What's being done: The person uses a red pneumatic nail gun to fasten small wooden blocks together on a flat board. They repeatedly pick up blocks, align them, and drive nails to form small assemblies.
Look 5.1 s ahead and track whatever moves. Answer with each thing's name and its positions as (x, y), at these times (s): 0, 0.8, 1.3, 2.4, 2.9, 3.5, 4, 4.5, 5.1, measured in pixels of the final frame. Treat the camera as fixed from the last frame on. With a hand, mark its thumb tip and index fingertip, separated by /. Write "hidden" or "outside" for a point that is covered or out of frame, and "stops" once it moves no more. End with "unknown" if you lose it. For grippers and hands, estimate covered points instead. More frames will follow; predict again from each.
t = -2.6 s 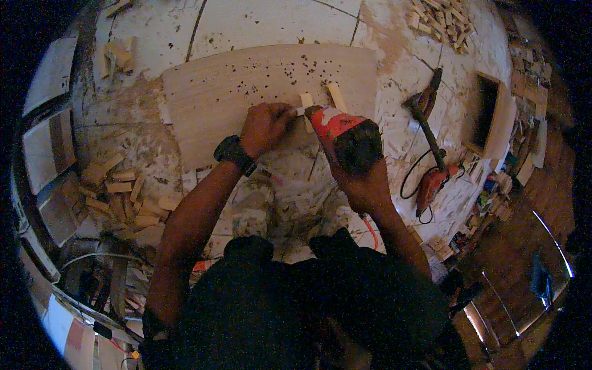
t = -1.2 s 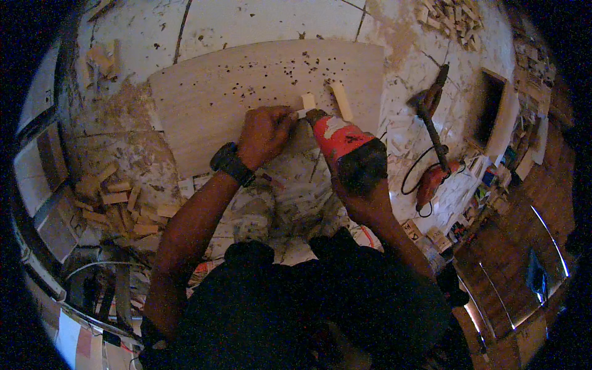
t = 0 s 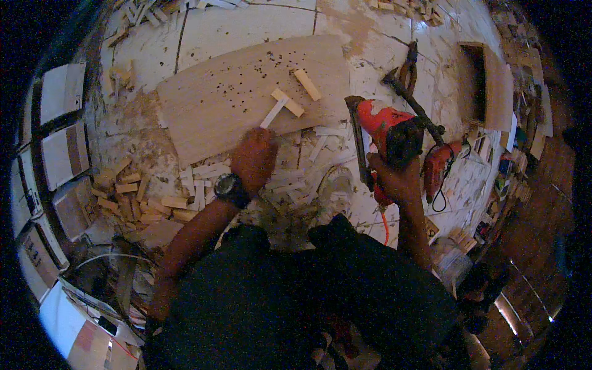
red pneumatic nail gun: (385, 135) (377, 142) (343, 134) (334, 125) (335, 124) (331, 125) (319, 123) (314, 120) (315, 129)
thin white strip: hidden (293, 118) (285, 113) (282, 111) (286, 117) (278, 116) (275, 115) (275, 118) (276, 120)
left hand: (275, 149)/(267, 136) (288, 123)/(290, 127) (282, 121)/(284, 128) (275, 117)/(265, 124) (281, 121)/(276, 124) (272, 121)/(273, 125) (269, 121)/(270, 127) (273, 121)/(268, 134) (274, 123)/(268, 133)
right hand: (369, 161)/(377, 144) (363, 167)/(370, 157) (336, 161)/(339, 142) (328, 150)/(331, 131) (330, 150)/(333, 131) (327, 155)/(331, 137) (321, 151)/(319, 135) (317, 146)/(314, 133) (316, 159)/(307, 136)

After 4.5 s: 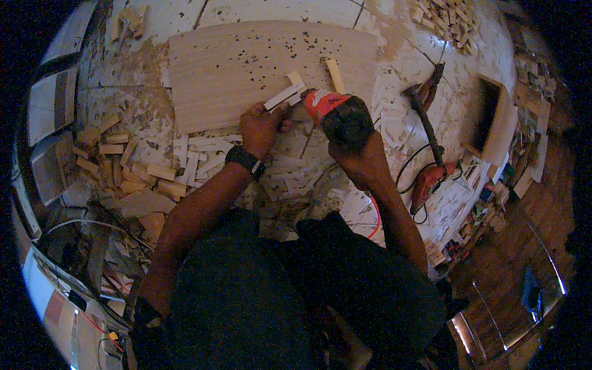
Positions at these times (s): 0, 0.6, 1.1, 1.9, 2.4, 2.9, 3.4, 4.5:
red pneumatic nail gun: (337, 117) (333, 125) (333, 127) (408, 150) (408, 148) (405, 154) (412, 164) (412, 171)
small wooden block: (298, 85) (299, 88) (299, 88) (297, 43) hidden hidden hidden hidden
small wooden block: (335, 76) (335, 76) (335, 76) (335, 76) (335, 76) (335, 76) (326, 90) (314, 86)
thin white strip: (283, 95) (284, 98) (284, 98) (277, 42) hidden hidden hidden hidden
thin white strip: (290, 102) (291, 104) (291, 105) (280, 51) hidden hidden hidden hidden
left hand: (287, 105)/(278, 116) (288, 108)/(279, 116) (287, 108)/(283, 116) (276, 50)/(267, 56) (166, 44)/(159, 38) (325, 80)/(337, 73) (320, 90)/(320, 86) (332, 137)/(334, 128)
right hand: (333, 144)/(332, 129) (328, 156)/(324, 130) (327, 158)/(326, 131) (396, 143)/(400, 144) (393, 168)/(406, 151) (393, 160)/(397, 145) (396, 175)/(407, 163) (404, 174)/(414, 161)

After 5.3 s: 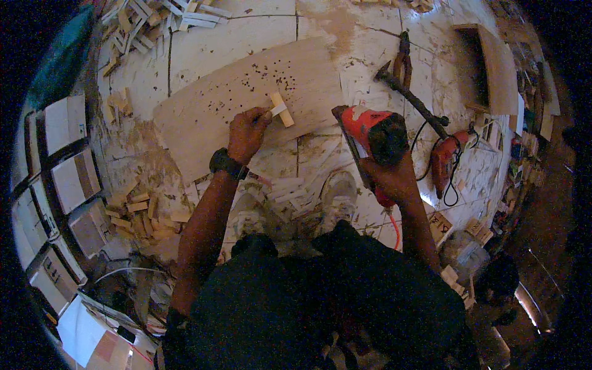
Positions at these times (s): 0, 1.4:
red pneumatic nail gun: (372, 139) (313, 123)
right hand: (362, 164)/(370, 143) (312, 152)/(305, 130)

